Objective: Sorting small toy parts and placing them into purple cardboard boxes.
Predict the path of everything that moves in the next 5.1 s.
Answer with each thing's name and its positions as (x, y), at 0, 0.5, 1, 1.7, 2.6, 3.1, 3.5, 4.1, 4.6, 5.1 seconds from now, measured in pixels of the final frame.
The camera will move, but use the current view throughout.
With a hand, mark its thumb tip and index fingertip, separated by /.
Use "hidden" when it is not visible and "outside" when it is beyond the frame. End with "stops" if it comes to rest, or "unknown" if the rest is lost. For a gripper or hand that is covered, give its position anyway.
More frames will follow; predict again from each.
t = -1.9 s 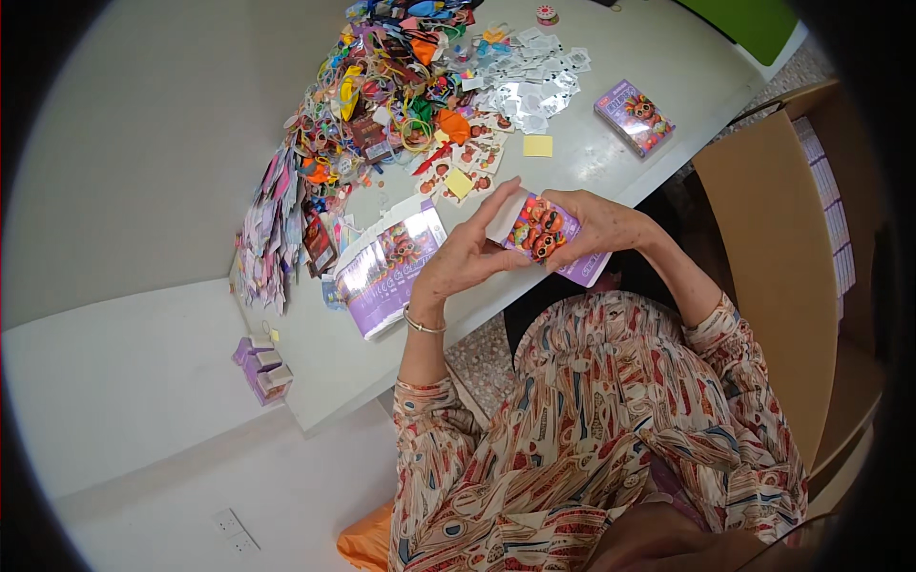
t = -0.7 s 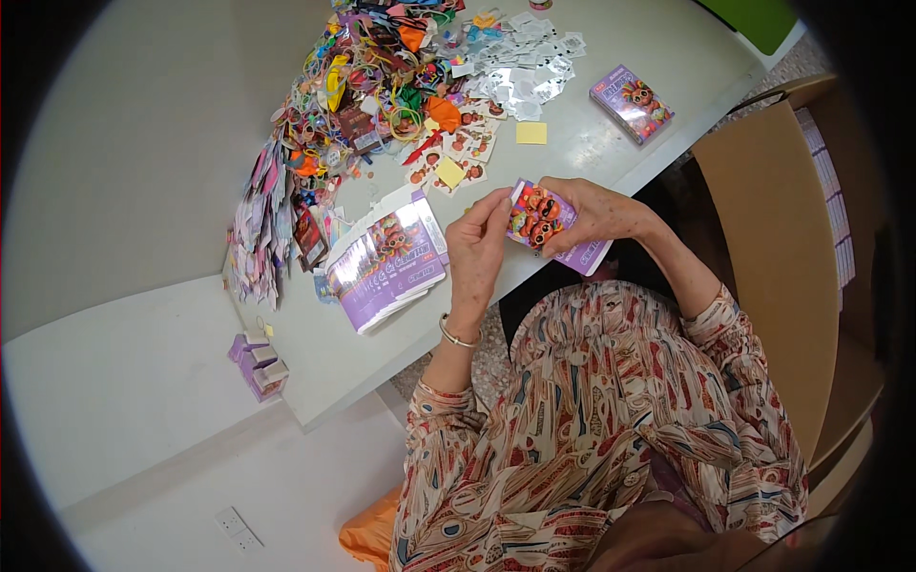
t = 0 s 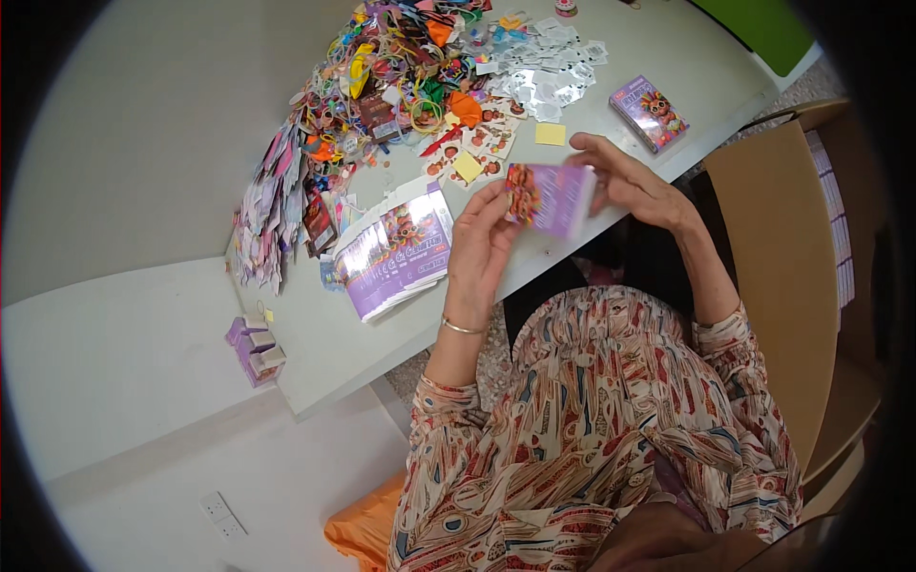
purple cardboard toy box: (548, 199) (573, 158) (563, 161) (564, 164) (568, 163) (566, 164) (552, 170) (555, 184) (576, 162) (577, 162)
pink printed card: hidden hidden hidden hidden hidden (327, 237) (435, 163) (519, 179) hidden hidden
orange balloon: (464, 107) (464, 107) (464, 107) (464, 107) (464, 107) (464, 107) (464, 107) (464, 107) (476, 109) (473, 173)
dark red foil packet: (318, 223) (318, 223) (318, 223) (316, 207) (356, 189) stops
left hand: (510, 198)/(512, 180) (485, 169)/(479, 158) (482, 117)/(460, 110) (334, 211)/(317, 226) (320, 218)/(316, 218) (324, 240)/(319, 246) (381, 177)/(379, 158) (500, 164)/(500, 152) (475, 109)/(461, 106) (463, 163)/(457, 163)
right hand: (593, 219)/(571, 145) (570, 201)/(585, 130) (570, 200)/(582, 135) (574, 195)/(582, 133) (576, 197)/(586, 132) (574, 196)/(583, 131) (566, 206)/(573, 136) (571, 218)/(572, 148) (589, 202)/(601, 136) (590, 200)/(603, 134)

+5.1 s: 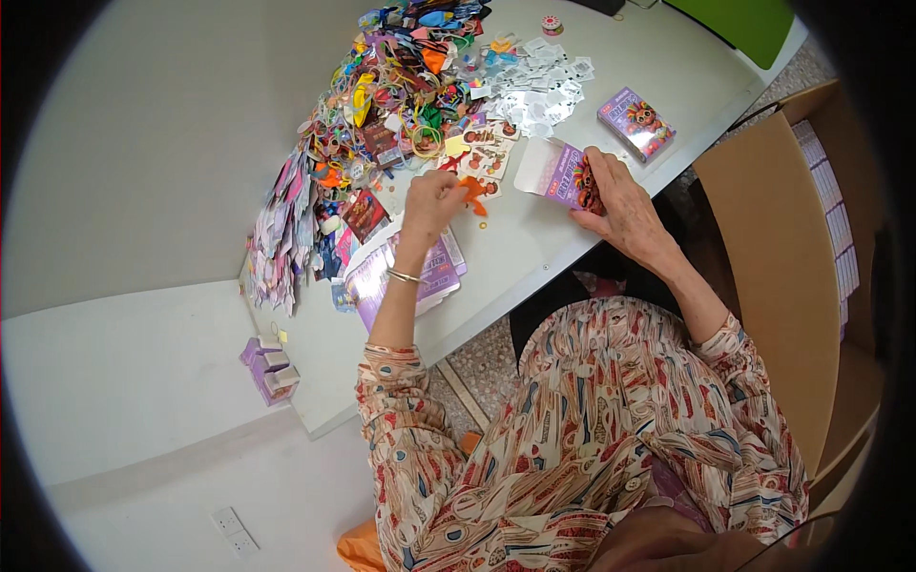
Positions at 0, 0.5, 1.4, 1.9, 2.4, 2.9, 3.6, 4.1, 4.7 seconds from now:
purple cardboard toy box: (568, 177) (567, 182) (552, 188) (558, 190) (599, 185) (626, 186) (620, 182) (611, 181) (605, 175)
orange balloon: (472, 194) (465, 187) (441, 161) (523, 175) (571, 176) (602, 171) (595, 167) (585, 170) (582, 164)
small silver sachet: hidden hidden hidden hidden hidden hidden hidden (515, 113) (541, 127)
left hand: (463, 186)/(457, 186) (457, 188)/(452, 178) (434, 160)/(434, 153) (508, 175)/(508, 164) (547, 148)/(546, 136) (535, 139)/(529, 123) (525, 120)/(520, 116) (532, 132)/(522, 120) (542, 121)/(536, 122)
right hand: (583, 214)/(590, 149) (581, 217)/(590, 152) (572, 225)/(577, 163) (571, 227)/(578, 164) (605, 228)/(623, 165) (624, 224)/(653, 160) (621, 222)/(650, 157) (616, 223)/(641, 159) (612, 217)/(635, 157)

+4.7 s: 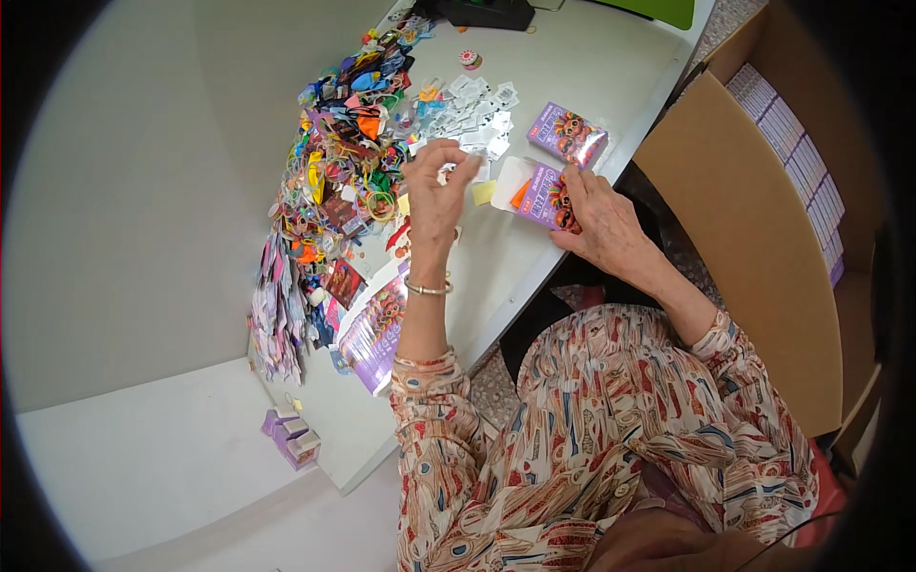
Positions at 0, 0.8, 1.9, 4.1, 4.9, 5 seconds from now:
purple cardboard toy box: (545, 197) (539, 201) (523, 205) (532, 229) (523, 215) (534, 205)
small silver sachet: (474, 169) (502, 182) hidden hidden hidden hidden
dark red foil packet: (339, 213) (339, 213) (345, 206) (432, 243) stops
left hand: (474, 163)/(469, 165) (506, 189)/(504, 184) (354, 220)/(343, 229) (531, 268)/(517, 239) (489, 247)/(472, 219) (442, 246)/(430, 224)
right hand: (563, 236)/(570, 170) (554, 239)/(557, 176) (525, 238)/(532, 178) (538, 255)/(538, 195) (533, 248)/(539, 183) (539, 237)/(548, 173)

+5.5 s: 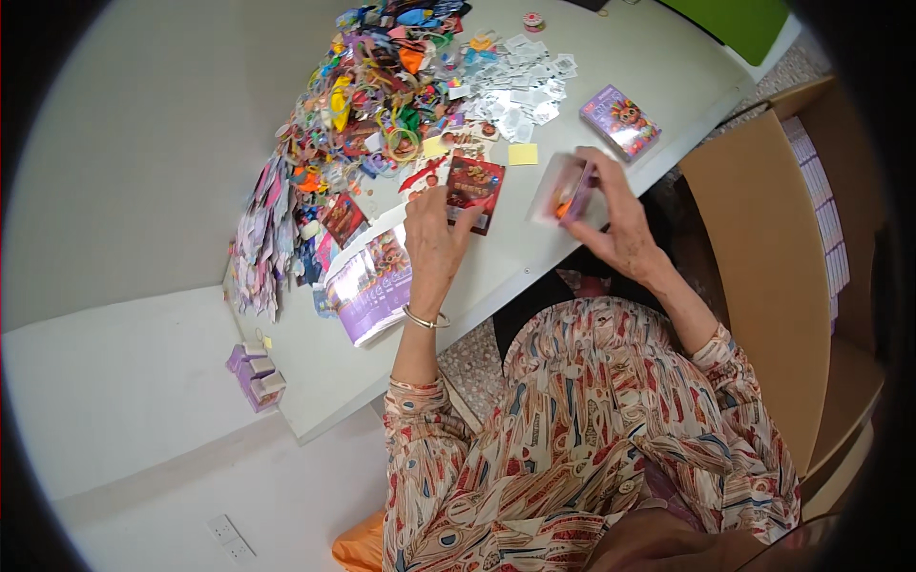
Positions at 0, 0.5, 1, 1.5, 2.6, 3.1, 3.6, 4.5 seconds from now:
purple cardboard toy box: (568, 192) (579, 223) (565, 213) (561, 205) (539, 158) (571, 180) (598, 206) (586, 233)
orange balloon: (563, 206) (575, 233) (563, 227) (555, 223) hidden hidden hidden hidden
dark red foil packet: (474, 193) (475, 192) (477, 191) (495, 174) (500, 157) (525, 201) (550, 232) (535, 281)
left hand: (475, 214)/(447, 196) (456, 202)/(443, 184) (484, 216)/(479, 181) (480, 200)/(477, 173) (468, 162)/(458, 152) (511, 260)/(507, 216) (535, 345)/(530, 327) (531, 284)/(546, 263)
right hand: (573, 221)/(586, 152) (565, 249)/(575, 169) (573, 241)/(572, 171) (562, 240)/(571, 168) (535, 184)/(525, 145) (574, 208)/(548, 174) (612, 240)/(582, 210) (604, 270)/(567, 220)

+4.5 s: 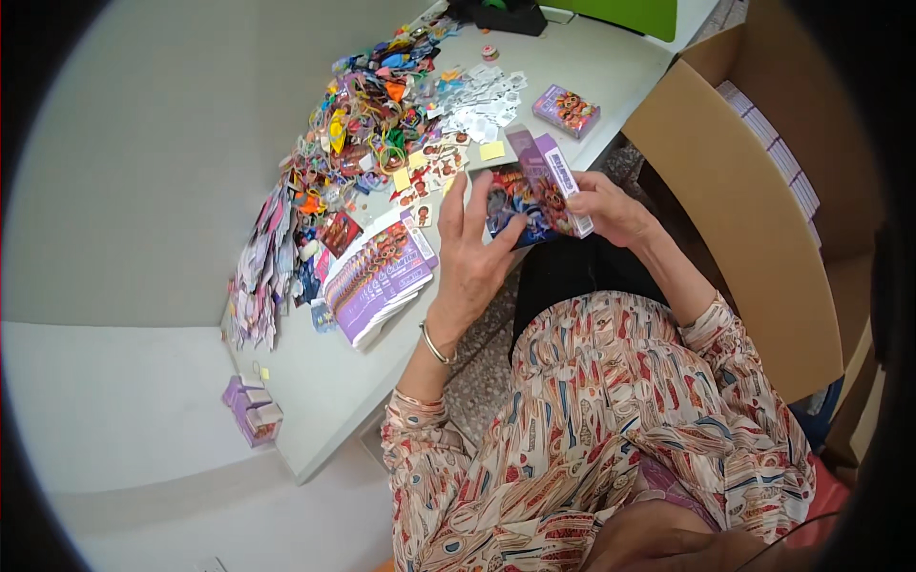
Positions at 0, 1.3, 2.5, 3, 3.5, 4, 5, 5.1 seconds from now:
purple cardboard toy box: (552, 183) (604, 222) (528, 248) (535, 189) (533, 199) (535, 201) (551, 216) (550, 218)
dark red foil packet: (512, 206) (544, 250) (506, 224) (459, 188) (487, 185) (481, 183) (443, 223) (448, 229)
left hand: (515, 245)/(523, 211) (521, 249)/(514, 229) (507, 224)/(508, 216) (424, 202)/(416, 192) (471, 208)/(466, 182) (474, 215)/(476, 197) (414, 234)/(402, 225) (417, 239)/(405, 229)
right hand: (572, 201)/(536, 185) (643, 249)/(561, 215) (555, 285)/(518, 209) (546, 218)/(539, 154) (544, 222)/(537, 162) (543, 228)/(543, 168) (547, 239)/(548, 173) (547, 241)/(546, 176)

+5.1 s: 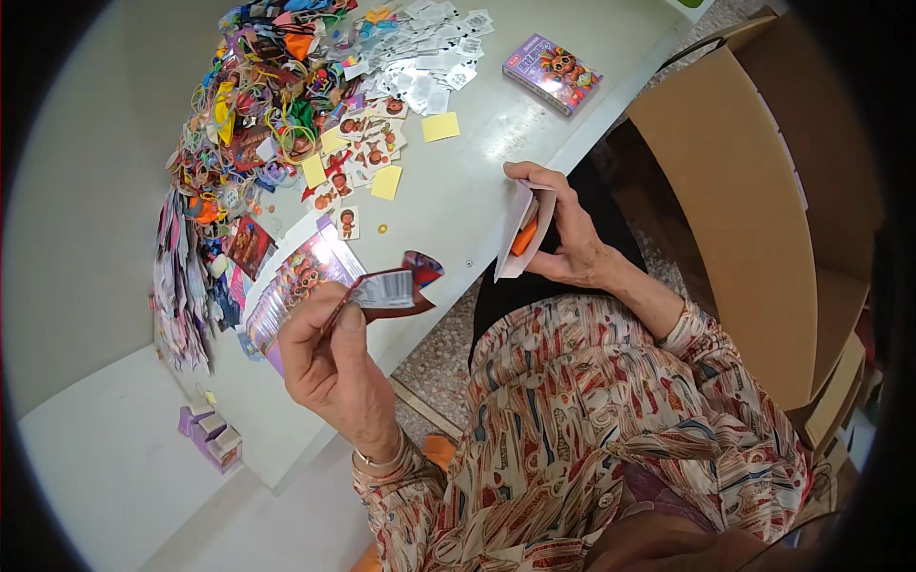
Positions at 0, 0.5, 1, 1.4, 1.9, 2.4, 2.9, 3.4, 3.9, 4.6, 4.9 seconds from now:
purple cardboard toy box: (525, 229) (517, 211) (504, 216) (505, 228) (507, 229) (509, 230) (495, 215) (487, 199) (485, 193) (475, 182) (476, 182)
dark red foil packet: (389, 290) (484, 231) (461, 229) (442, 228) (449, 218) (457, 218) (440, 220) (463, 182) (471, 166) hidden hidden
left hand: (346, 312)/(327, 302) (452, 276)/(447, 256) (422, 253)/(415, 234) (422, 241)/(440, 209) (429, 247)/(460, 200) (435, 254)/(470, 216) (421, 234)/(417, 219) (446, 216)/(442, 185) (465, 205)/(452, 174) (457, 180)/(453, 161) (455, 183)/(447, 158)

